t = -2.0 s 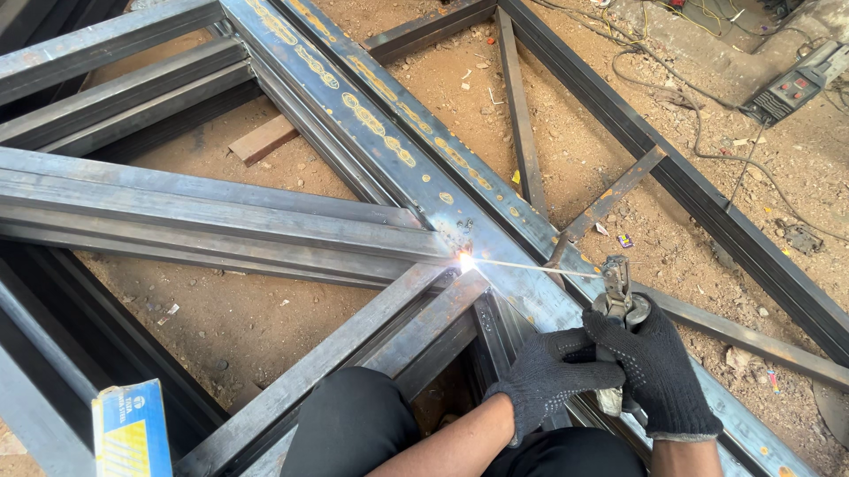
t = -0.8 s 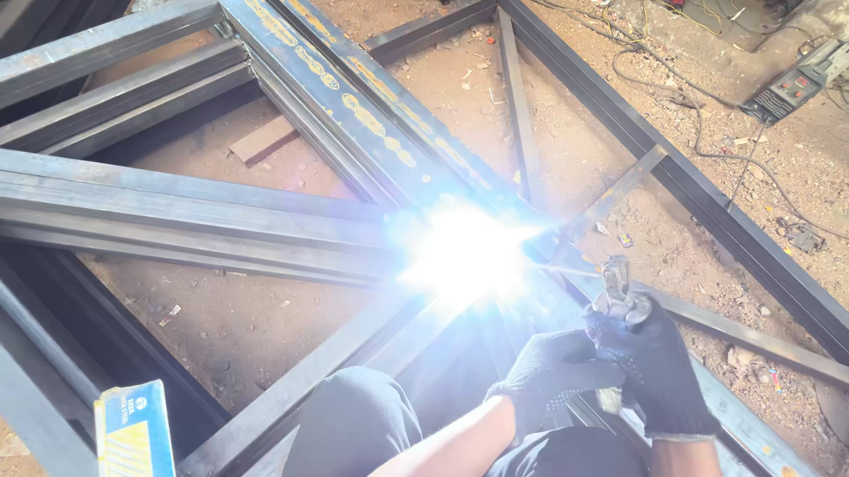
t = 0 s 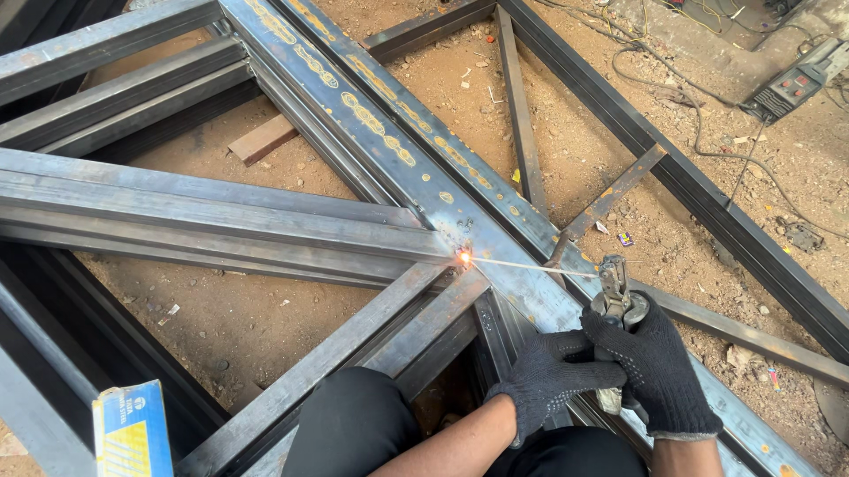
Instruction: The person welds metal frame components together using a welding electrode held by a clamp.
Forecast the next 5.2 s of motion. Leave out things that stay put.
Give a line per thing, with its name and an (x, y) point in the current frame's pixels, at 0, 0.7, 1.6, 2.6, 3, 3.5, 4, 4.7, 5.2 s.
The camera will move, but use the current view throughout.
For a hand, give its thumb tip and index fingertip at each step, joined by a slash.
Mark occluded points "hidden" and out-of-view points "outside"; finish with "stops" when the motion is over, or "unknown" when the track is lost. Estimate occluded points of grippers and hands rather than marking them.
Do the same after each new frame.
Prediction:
welding electrode holder clamp with rod: (613, 302) (617, 301) (617, 301) (643, 309) (614, 304) (600, 307) (598, 308) (596, 310) (591, 311)
left hand: (617, 380)/(617, 364) (620, 380)/(620, 351) (623, 378)/(621, 353) (634, 386)/(583, 304) (614, 387)/(613, 351) (604, 389)/(606, 369) (598, 389)/(605, 365) (597, 390)/(600, 368) (594, 389)/(598, 369)
right hand: (588, 320)/(596, 316) (592, 320)/(598, 313) (590, 320)/(597, 312) (610, 321)/(624, 317) (583, 323)/(601, 310) (570, 331)/(592, 305) (568, 331)/(585, 308) (563, 331)/(588, 303) (560, 331)/(586, 307)

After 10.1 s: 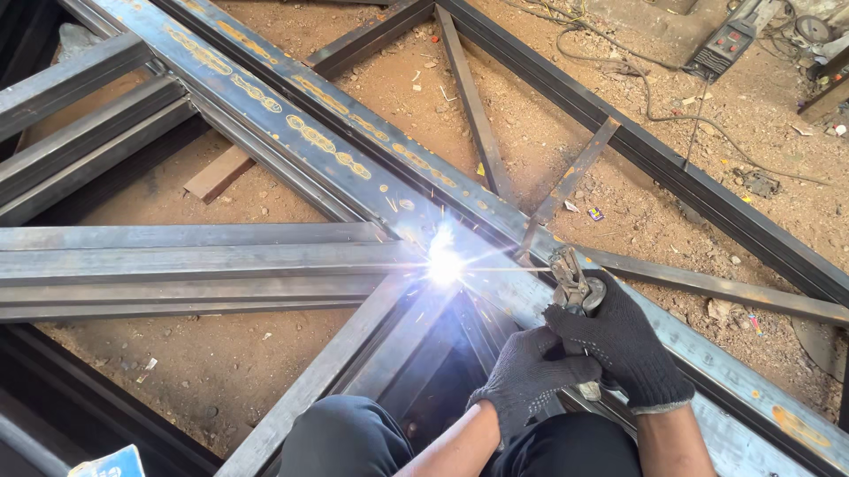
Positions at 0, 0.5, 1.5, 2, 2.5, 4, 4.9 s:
welding electrode holder clamp with rod: (574, 291) (577, 292) (578, 290) (572, 291) (575, 290) (572, 291) (595, 281)
left hand: (594, 368)/(591, 352) (595, 370)/(590, 354) (594, 367)/(593, 351) (593, 368)/(592, 350) (593, 367)/(592, 349) (592, 367)/(590, 353) (620, 385)/(587, 307)
right hand: (552, 314)/(560, 290) (551, 318)/(565, 289) (551, 314)/(567, 287) (549, 316)/(563, 288) (550, 315)/(562, 286) (548, 316)/(561, 288) (584, 288)/(611, 262)

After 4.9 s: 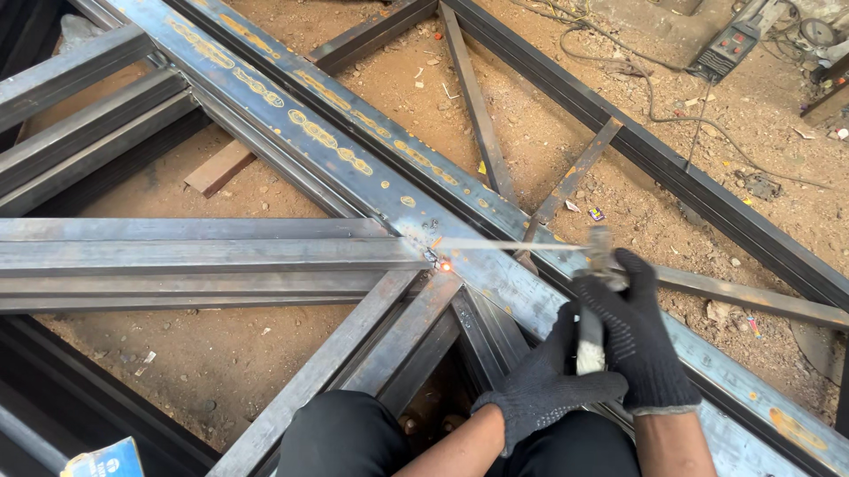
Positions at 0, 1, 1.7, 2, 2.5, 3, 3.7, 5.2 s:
welding electrode holder clamp with rod: (596, 281) (585, 273) stops
left hand: (619, 385)/(587, 307) (604, 381)/(586, 304) (600, 376)/(589, 321) (601, 379)/(596, 326) (600, 376)/(588, 331) (605, 376)/(600, 330) stops
right hand: (584, 288)/(612, 262) (549, 317)/(625, 236) (544, 320)/(608, 241) (554, 314)/(615, 243) (547, 316)/(609, 240) stops

